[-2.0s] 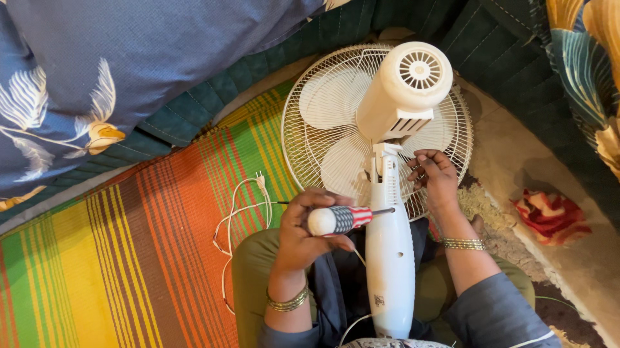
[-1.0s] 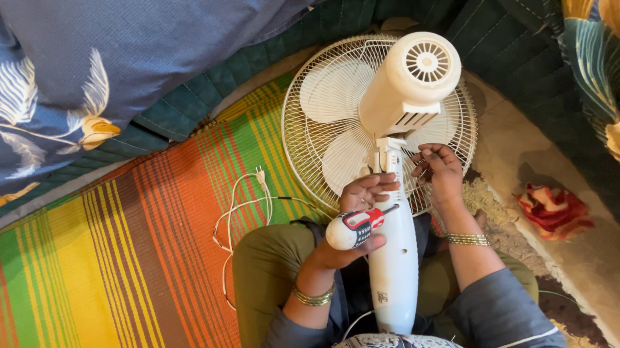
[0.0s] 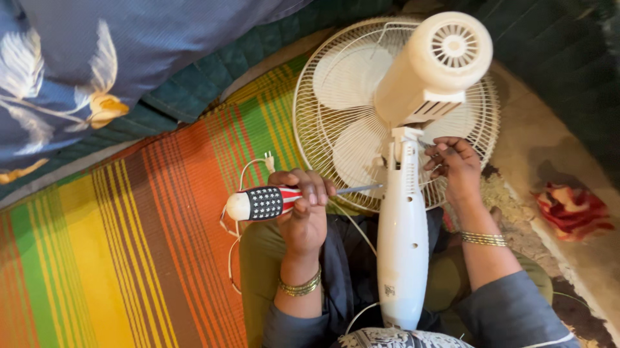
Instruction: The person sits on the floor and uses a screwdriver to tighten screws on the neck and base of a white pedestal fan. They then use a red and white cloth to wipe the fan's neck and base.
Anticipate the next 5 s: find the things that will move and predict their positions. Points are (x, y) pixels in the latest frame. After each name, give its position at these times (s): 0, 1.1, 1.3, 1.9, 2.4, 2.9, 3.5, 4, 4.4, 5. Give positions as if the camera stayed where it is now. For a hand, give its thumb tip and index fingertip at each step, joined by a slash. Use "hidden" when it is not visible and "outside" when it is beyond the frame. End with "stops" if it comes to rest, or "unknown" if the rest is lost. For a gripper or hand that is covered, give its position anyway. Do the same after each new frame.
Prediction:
stars-and-stripes screwdriver: (295, 198) (401, 227) (424, 272) (443, 317) (441, 314) (435, 304) (434, 302) (425, 287) (425, 288) (423, 298)
white pedestal fan: (405, 144) (402, 135) (404, 130) (407, 157) (401, 140) (401, 132) (400, 131) (396, 128) (397, 129) (408, 132)
left hand: (301, 205)/(297, 181) (425, 270)/(416, 242) (425, 311)/(445, 292) (335, 211)/(335, 207) (346, 217)/(346, 212) (356, 225)/(349, 219) (349, 209)/(334, 184) (331, 173)/(329, 170) (312, 158)/(316, 161) (332, 182)/(328, 176)
right hand: (443, 146)/(438, 142) (380, 223)/(380, 204) (376, 215)/(368, 208) (392, 273)/(389, 271) (390, 273)/(388, 270) (388, 274)/(387, 267) (388, 267)/(387, 263) (386, 242)/(384, 248) (384, 246)/(383, 249) (380, 259)/(382, 259)

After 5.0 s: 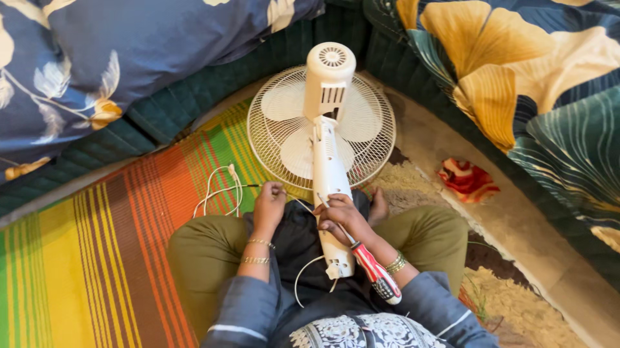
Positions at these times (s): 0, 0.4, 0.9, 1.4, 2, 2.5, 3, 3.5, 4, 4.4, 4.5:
stars-and-stripes screwdriver: (358, 249) (342, 256) (346, 256) (346, 260) (343, 260) (339, 264) (341, 256) (341, 261) (330, 254) (303, 233) (310, 219)
left hand: (284, 191)/(280, 188) (312, 203)/(310, 197) (313, 208)/(316, 200) (319, 214)/(322, 205) (327, 220)/(332, 209) (331, 242)/(331, 238) (335, 243)/(335, 239) (336, 240)/(338, 240) (312, 237)/(324, 241) (290, 205)/(300, 187) (293, 207)/(302, 188)
right hand: (320, 225)/(323, 226) (320, 229)/(320, 221) (333, 224)/(321, 209) (338, 213)/(338, 198) (352, 189)/(349, 185) (402, 161)/(407, 162) (411, 162)/(410, 162) (418, 146)/(418, 142) (324, 225)/(306, 214) (304, 271)/(300, 264) (308, 259)/(299, 256)

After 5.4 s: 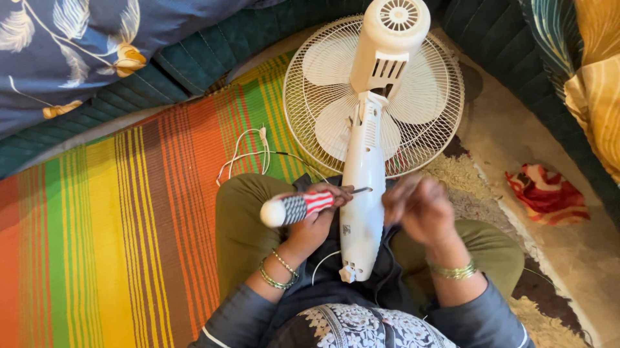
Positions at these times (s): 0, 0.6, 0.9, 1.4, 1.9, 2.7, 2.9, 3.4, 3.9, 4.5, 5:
stars-and-stripes screwdriver: (318, 201) (335, 184) (337, 191) (340, 190) (345, 191) (319, 188) (328, 188) (336, 183) (329, 173) (321, 184) (343, 179)
left hand: (342, 201)/(341, 197) (354, 192)/(352, 185) (338, 211)/(321, 170) (327, 195)/(321, 199) (328, 192)/(324, 181) (329, 189)/(297, 201) (335, 181)/(315, 182) (335, 183)/(313, 176) (337, 183)/(326, 154) (319, 160)/(297, 171) (320, 202)/(322, 159)
right hand: (430, 187)/(402, 199) (361, 196)/(354, 180) (364, 197)/(358, 189) (380, 188)/(376, 176) (407, 168)/(402, 161) (338, 213)/(340, 177) (334, 192)/(332, 176) (363, 179)/(342, 168) (343, 186)/(338, 170) (387, 160)/(377, 153) (367, 188)/(370, 180)

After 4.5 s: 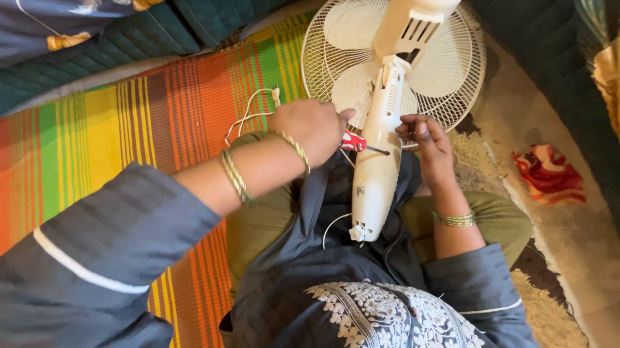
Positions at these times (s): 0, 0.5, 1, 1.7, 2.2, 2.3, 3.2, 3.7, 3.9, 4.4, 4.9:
stars-and-stripes screwdriver: (353, 142) (372, 142) (373, 141) (367, 147) (371, 148) (370, 145) (363, 144) (364, 143) (350, 140) (345, 143) (346, 151)
left hand: (357, 115)/(326, 128) (360, 155)/(366, 111) (384, 140)/(351, 126) (380, 153)/(357, 124) (377, 161)/(376, 121) (379, 159)/(370, 125) (388, 141)/(353, 129) (376, 152)/(370, 138) (375, 137)/(351, 136) (372, 137)/(347, 127) (366, 165)/(360, 154)
right hand: (415, 128)/(403, 121) (387, 158)/(391, 150) (394, 160)/(391, 151) (392, 164)/(393, 156) (388, 163)/(393, 157) (388, 162)/(393, 157) (384, 162)/(390, 152) (391, 161)/(393, 149) (405, 145)/(402, 141) (394, 146)/(394, 144) (391, 145)/(391, 145)

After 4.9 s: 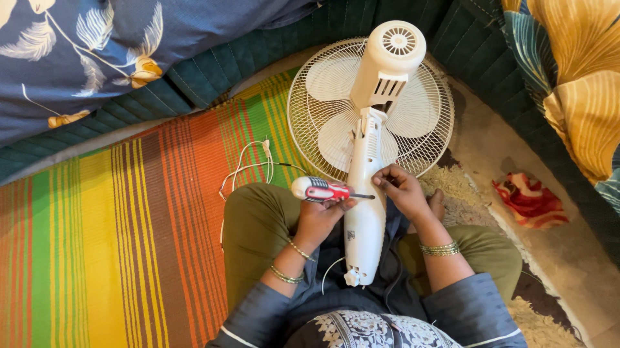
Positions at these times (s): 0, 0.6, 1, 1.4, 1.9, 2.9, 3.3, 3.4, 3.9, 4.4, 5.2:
left hand: (353, 203)/(346, 193) (335, 204)/(318, 174) (318, 214)/(308, 166) (328, 213)/(303, 160) (332, 200)/(309, 160) (328, 191)/(303, 176) (327, 194)/(307, 162) (322, 212)/(313, 162) (329, 183)/(301, 174) (319, 212)/(312, 176) (320, 196)/(299, 175)

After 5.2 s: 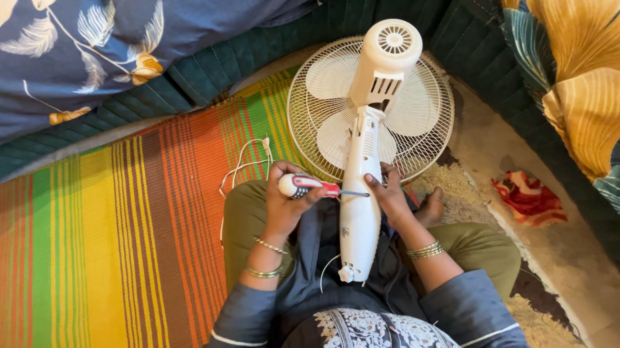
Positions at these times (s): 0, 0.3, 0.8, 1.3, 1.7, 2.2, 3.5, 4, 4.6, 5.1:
stars-and-stripes screwdriver: (325, 189) (327, 190) (296, 178) (290, 181) (297, 180) (291, 189) (337, 202) (335, 193) (332, 201) (338, 195)
left hand: (322, 192)/(301, 171) (324, 210)/(324, 165) (297, 165)/(290, 163) (261, 164)/(269, 171) (287, 181)/(281, 165) (298, 196)/(289, 186) (350, 206)/(341, 193) (348, 199)/(334, 182) (316, 209)/(323, 179) (325, 177)/(301, 193)
right hand: (368, 175)/(380, 166) (371, 176)/(382, 166) (376, 176)/(382, 160) (383, 177)/(386, 163) (389, 182)/(386, 173) (392, 182)/(386, 183) (387, 177)/(379, 178) (348, 207)/(350, 192) (350, 207)/(346, 204) (386, 185)/(382, 178)

